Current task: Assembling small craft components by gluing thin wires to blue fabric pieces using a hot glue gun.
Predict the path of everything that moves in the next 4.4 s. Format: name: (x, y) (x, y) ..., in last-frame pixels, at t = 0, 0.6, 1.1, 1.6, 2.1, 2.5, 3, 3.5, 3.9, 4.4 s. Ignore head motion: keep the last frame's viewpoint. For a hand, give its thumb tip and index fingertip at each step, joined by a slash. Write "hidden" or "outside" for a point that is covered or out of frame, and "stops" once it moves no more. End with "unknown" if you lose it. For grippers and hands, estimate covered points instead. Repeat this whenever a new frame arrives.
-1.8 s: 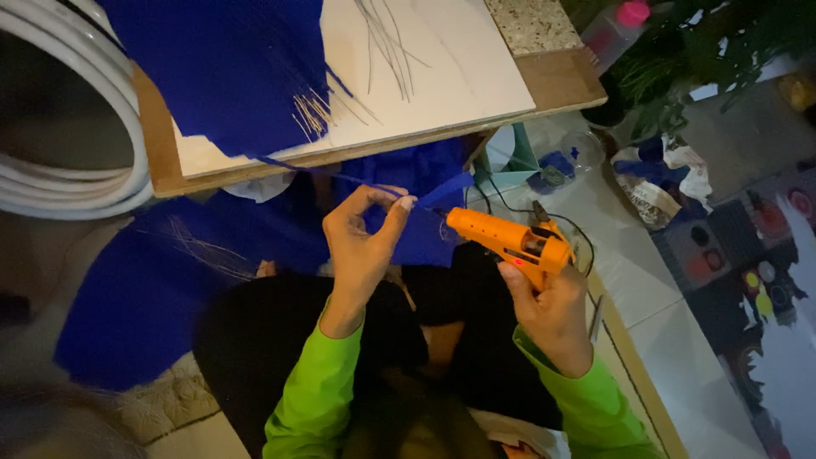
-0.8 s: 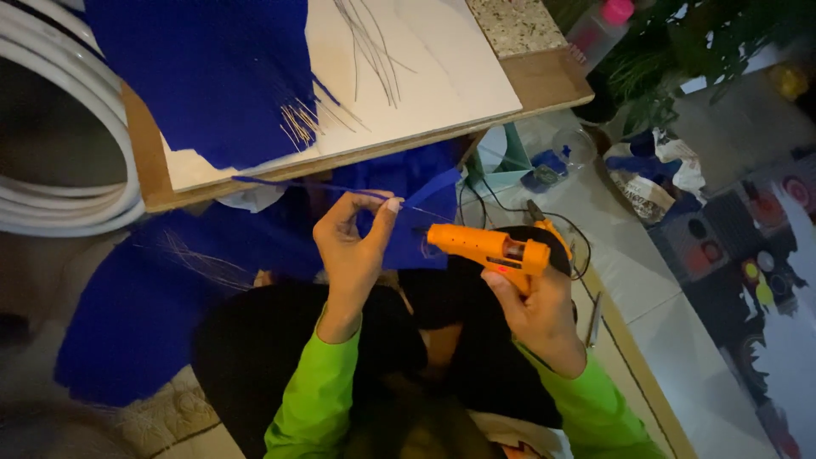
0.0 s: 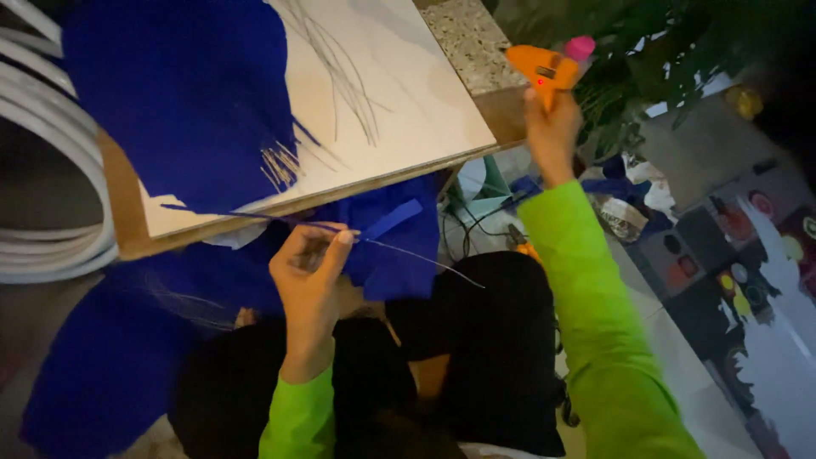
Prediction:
orange hot glue gun: (544, 70) (512, 50) (492, 65) stops
thin wire wrapped in blue fabric strip: (319, 226) (321, 223) (347, 227) (363, 230) (358, 234) stops
left hand: (351, 236)/(342, 238) (353, 234)/(345, 235) (382, 238)/(374, 245) (392, 239)/(384, 250) (391, 238)/(383, 250) (392, 248)/(391, 243) (388, 253)/(381, 256) (383, 250)/(378, 250) (391, 257)/(387, 255) (391, 250)/(380, 259)
right hand: (532, 95)/(537, 89) (526, 88)/(548, 59) (422, 254)/(420, 228) (424, 240)/(415, 245) (416, 247)/(407, 257) (419, 252)/(415, 258) (406, 256)/(400, 262) (409, 261)/(405, 266) (412, 260)/(407, 261) (399, 266)/(398, 265)

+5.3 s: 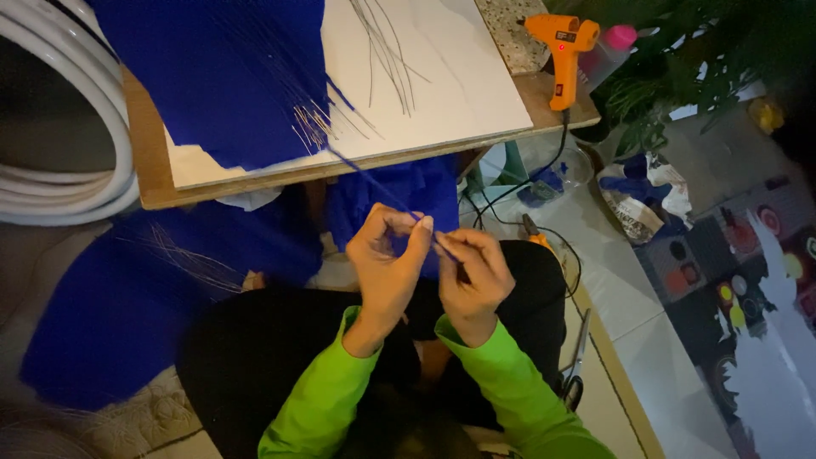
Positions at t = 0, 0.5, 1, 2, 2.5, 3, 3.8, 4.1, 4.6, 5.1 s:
orange hot glue gun: (564, 40) (564, 40) (564, 40) (564, 40) (564, 40) (573, 40) (497, 252) (499, 252) (501, 259) (500, 261)
thin wire wrapped in blue fabric strip: (400, 204) (388, 195) (388, 190) (400, 196) (377, 192) (370, 194) stops
left hand: (431, 221)/(421, 231) (409, 208)/(411, 216) (401, 201)/(405, 198) (426, 222)/(419, 230) (408, 216)/(402, 225) (400, 214)/(397, 213) (399, 205)/(394, 203) (403, 205)/(399, 204) stops
right hand: (439, 238)/(439, 237) (442, 238)/(442, 240) (442, 251)/(443, 253) (445, 233)/(439, 231) (490, 202)/(498, 180) (551, 68)/(552, 64) (473, 262)/(477, 266) (477, 266)/(491, 270) (476, 269)/(502, 271) (475, 272)/(502, 270)

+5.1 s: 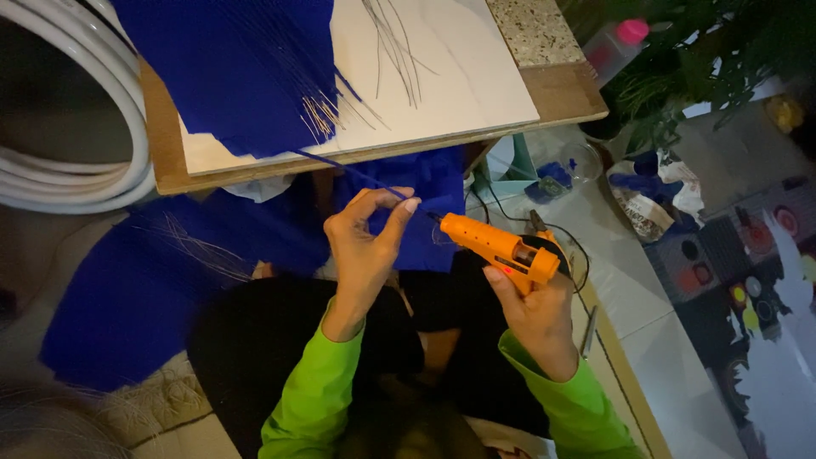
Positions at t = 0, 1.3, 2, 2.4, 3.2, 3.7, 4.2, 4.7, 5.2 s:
orange hot glue gun: (510, 254) (520, 258) (518, 258) (518, 262) (693, 80) (570, 19) (571, 27) stops
right hand: (484, 266)/(511, 265) (488, 271)/(518, 275) (491, 268)/(516, 277) (482, 270)/(511, 275) (667, 92)/(667, 90) (554, 42)/(562, 40) (494, 195)/(482, 167) (450, 208)/(444, 212) (445, 218)/(441, 227)

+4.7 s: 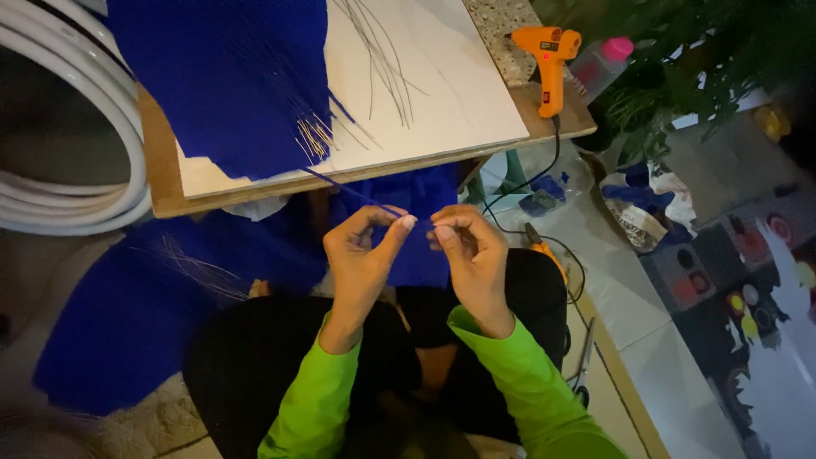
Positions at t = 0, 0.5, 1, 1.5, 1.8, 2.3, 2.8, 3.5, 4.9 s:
thin wire wrapped in blue fabric strip: (376, 204) (381, 208) (366, 201) (368, 202) (372, 207) (381, 209) (386, 207) (391, 206) (402, 210)
left hand: (416, 218)/(406, 229) (419, 218)/(405, 228) (402, 211)/(388, 221) (402, 215)/(392, 221) (404, 224)/(397, 225) (414, 229)/(406, 230) (419, 219)/(404, 233) (424, 239)/(426, 232) (432, 242)/(422, 238)
right hand: (441, 222)/(435, 227) (436, 233)/(432, 242) (509, 228)/(524, 180) (505, 242)/(522, 214) (489, 224)/(480, 223) (435, 245)/(426, 242) (440, 236)/(431, 242) (446, 240)/(442, 246) (445, 241)/(435, 250)

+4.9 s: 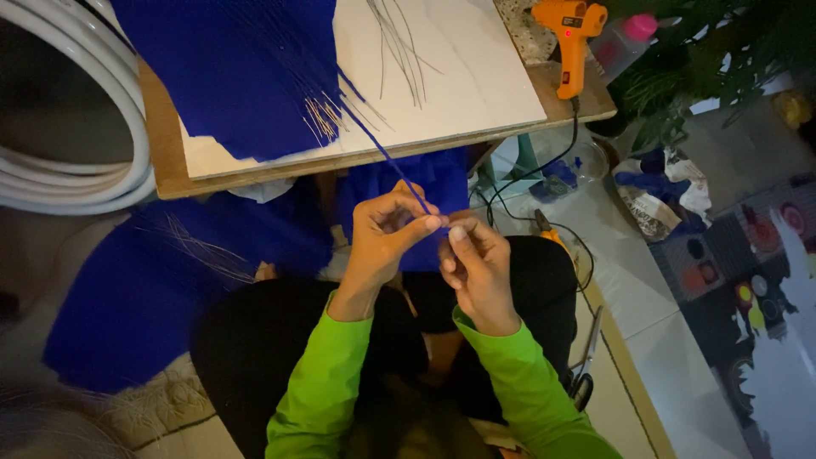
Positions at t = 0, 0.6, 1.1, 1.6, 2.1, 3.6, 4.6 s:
orange hot glue gun: (571, 24) (571, 24) (571, 24) (571, 24) (571, 24) (536, 216) (505, 245)
thin wire wrapped in blue fabric strip: (412, 190) (414, 182) (419, 183) (406, 191) (374, 182) (364, 177) (372, 182)
left hand: (442, 224)/(433, 220) (443, 209)/(429, 210) (454, 224)/(441, 220) (441, 224)/(432, 223) (408, 198)/(401, 207) (397, 189)/(389, 196) (408, 196)/(399, 202)
right hand: (456, 223)/(445, 232) (445, 226)/(445, 225) (455, 224)/(449, 232) (453, 222)/(446, 231) (521, 214)/(532, 221) (514, 234)/(511, 272) (493, 262)/(503, 267)

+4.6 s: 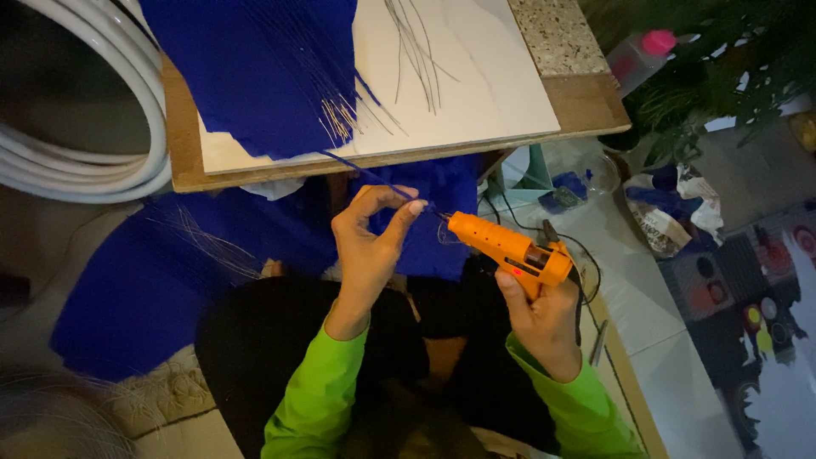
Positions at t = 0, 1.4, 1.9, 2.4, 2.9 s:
orange hot glue gun: (520, 254) (520, 258) (579, 206) (610, 26) (587, 33)
right hand: (504, 269)/(514, 274) (496, 263)/(514, 279) (583, 219)/(549, 211) (592, 44)/(594, 43) (576, 82)/(590, 62)

